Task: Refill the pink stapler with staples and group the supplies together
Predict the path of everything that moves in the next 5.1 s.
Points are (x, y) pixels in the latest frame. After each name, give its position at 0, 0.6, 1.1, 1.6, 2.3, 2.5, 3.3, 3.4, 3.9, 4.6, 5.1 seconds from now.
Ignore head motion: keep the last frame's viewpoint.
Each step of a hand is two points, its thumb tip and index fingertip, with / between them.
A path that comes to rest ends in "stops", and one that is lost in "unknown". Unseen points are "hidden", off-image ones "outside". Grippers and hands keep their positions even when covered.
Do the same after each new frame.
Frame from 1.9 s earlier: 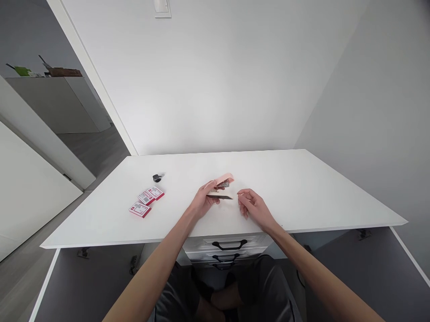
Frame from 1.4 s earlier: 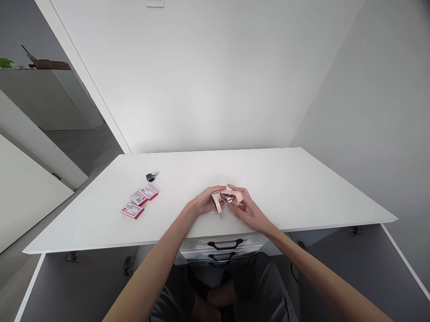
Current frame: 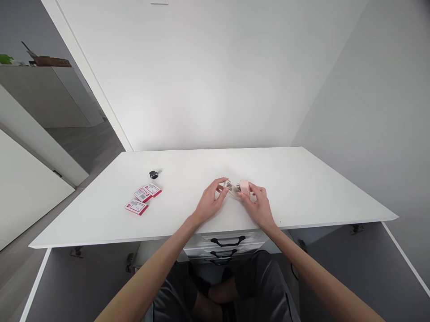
pink stapler: (239, 189) (235, 193) (235, 195) (236, 195) (239, 195) (239, 195) (238, 196) (238, 197) (238, 197) (238, 200) (238, 202)
left hand: (228, 189)/(230, 181) (229, 193)/(230, 189) (230, 196)/(230, 196) (231, 197)/(230, 196) (236, 203)/(234, 201) (237, 205)/(235, 202) (237, 205)/(236, 202) (237, 205)/(236, 203) (237, 206)/(238, 202) (209, 197)/(212, 192) (146, 211)/(123, 201)
right hand: (240, 192)/(241, 185) (236, 195)/(236, 187) (234, 197)/(233, 190) (236, 197)/(233, 190) (240, 195)/(236, 187) (239, 195)/(236, 188) (237, 199)/(234, 190) (238, 198)/(235, 191) (239, 197)/(235, 191) (256, 184)/(242, 186) (260, 184)/(248, 187)

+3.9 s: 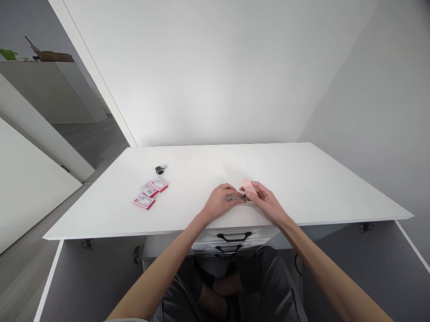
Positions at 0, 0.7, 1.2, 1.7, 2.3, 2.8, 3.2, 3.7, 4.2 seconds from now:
red and white staple box: (144, 202) (144, 202) (143, 204) (177, 211) (216, 234) (209, 226) (199, 216) (197, 201) (212, 208)
left hand: (244, 201)/(245, 198) (216, 192)/(219, 187) (153, 205)/(130, 195) (183, 220)/(165, 200) (211, 226)/(210, 215) (202, 218)/(201, 215) (191, 211)/(194, 206) (197, 203)/(193, 188) (205, 212)/(224, 204)
right hand: (247, 192)/(242, 186) (264, 179)/(249, 182) (269, 180)/(255, 182) (274, 207)/(267, 207) (220, 229)/(214, 223) (217, 228)/(211, 221) (207, 222)/(203, 213) (205, 202)/(201, 202) (204, 192)/(207, 194)

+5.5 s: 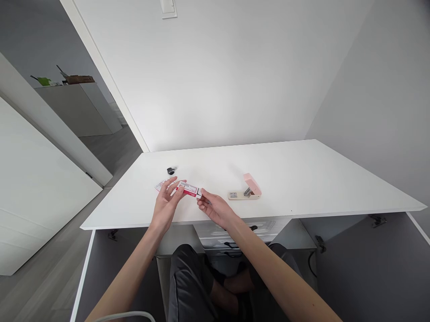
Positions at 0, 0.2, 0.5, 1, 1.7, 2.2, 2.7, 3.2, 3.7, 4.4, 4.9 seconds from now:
red and white staple box: (189, 190) (188, 191) (188, 192) (190, 196) (166, 194) stops
strip of metal staples: hidden hidden hidden hidden hidden (222, 205) (219, 203) (216, 200) (215, 202) (234, 193) (243, 188)
left hand: (183, 187)/(179, 178) (182, 188)/(178, 178) (182, 189)/(182, 181) (183, 196)/(186, 188) (167, 196)/(160, 192) (184, 205)/(186, 197) (224, 212)/(230, 209) (215, 203)/(217, 199) (213, 205)/(215, 201) (233, 197)/(232, 193) (249, 190)/(249, 188)
right hand: (200, 187)/(197, 194) (198, 190)/(194, 195) (197, 190)/(194, 196) (197, 191)/(196, 198) (225, 195)/(224, 196) (226, 189)/(215, 190) (226, 190)/(215, 192) (225, 191)/(212, 193) (226, 193)/(215, 196) (285, 184)/(278, 184) (256, 189)/(254, 182)

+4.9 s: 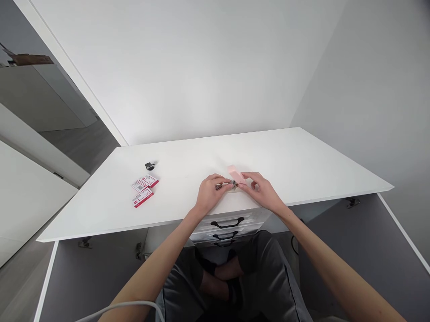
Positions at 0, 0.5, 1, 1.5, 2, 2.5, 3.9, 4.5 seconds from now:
red and white staple box: (142, 198) (142, 198) (142, 198) (142, 198) (142, 198) (142, 198) (141, 198) (167, 203)
left hand: (233, 185)/(232, 183) (234, 184)/(233, 183) (234, 187)/(235, 185) (230, 184)/(230, 183) (226, 182)/(226, 178) (220, 186)/(232, 173) (146, 203)/(136, 195) (170, 213)/(163, 189)
right hand: (240, 184)/(237, 176) (242, 183)/(240, 176) (241, 184)/(239, 177) (241, 184)/(239, 176) (240, 184)/(238, 177) (240, 183)/(239, 177) (232, 182)/(239, 169) (245, 169)/(240, 173)

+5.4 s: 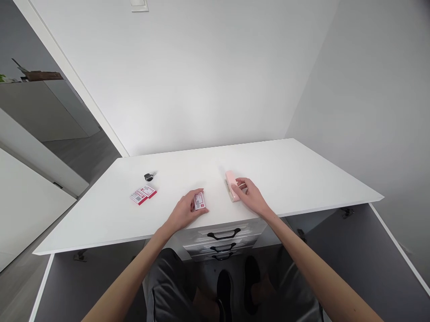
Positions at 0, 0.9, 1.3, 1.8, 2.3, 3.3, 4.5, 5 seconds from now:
red and white staple box: (199, 201) (221, 188) (219, 192) stops
pair of red and white staple boxes: (143, 194) (143, 194) (143, 194) (144, 194) (153, 194) (219, 188) (223, 187) (223, 187)
left hand: (207, 209)/(203, 191) (227, 201)/(221, 178) (165, 189)/(157, 178) (154, 194)/(138, 184) (161, 197)/(151, 184) (228, 199)/(219, 171) (224, 201)/(217, 175) (219, 193)/(213, 175)

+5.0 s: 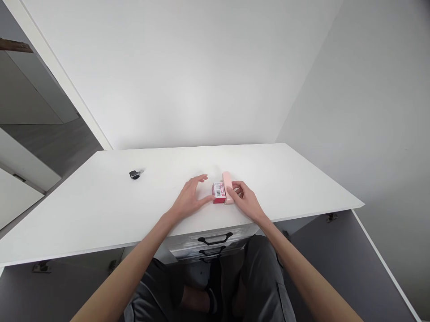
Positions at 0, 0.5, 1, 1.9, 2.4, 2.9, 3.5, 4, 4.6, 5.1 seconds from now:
black binder clip: (134, 174) (138, 174) (179, 176) (212, 180) (217, 180) stops
left hand: (214, 197)/(208, 177) (146, 179)/(137, 170) (180, 184)/(184, 175) (200, 190)/(206, 168) (204, 192)/(211, 169) (206, 193)/(213, 170) (206, 194)/(212, 170) (206, 195)/(212, 172) (203, 191)/(209, 172) (163, 184)/(164, 176)
right hand: (229, 187)/(229, 185) (230, 186)/(230, 185) (231, 186)/(230, 186) (239, 181)/(230, 187) (239, 181)/(230, 188) (238, 181)/(230, 187) (238, 182)/(230, 188) (228, 187)/(230, 186) (229, 187)/(231, 186) (218, 203)/(215, 198)

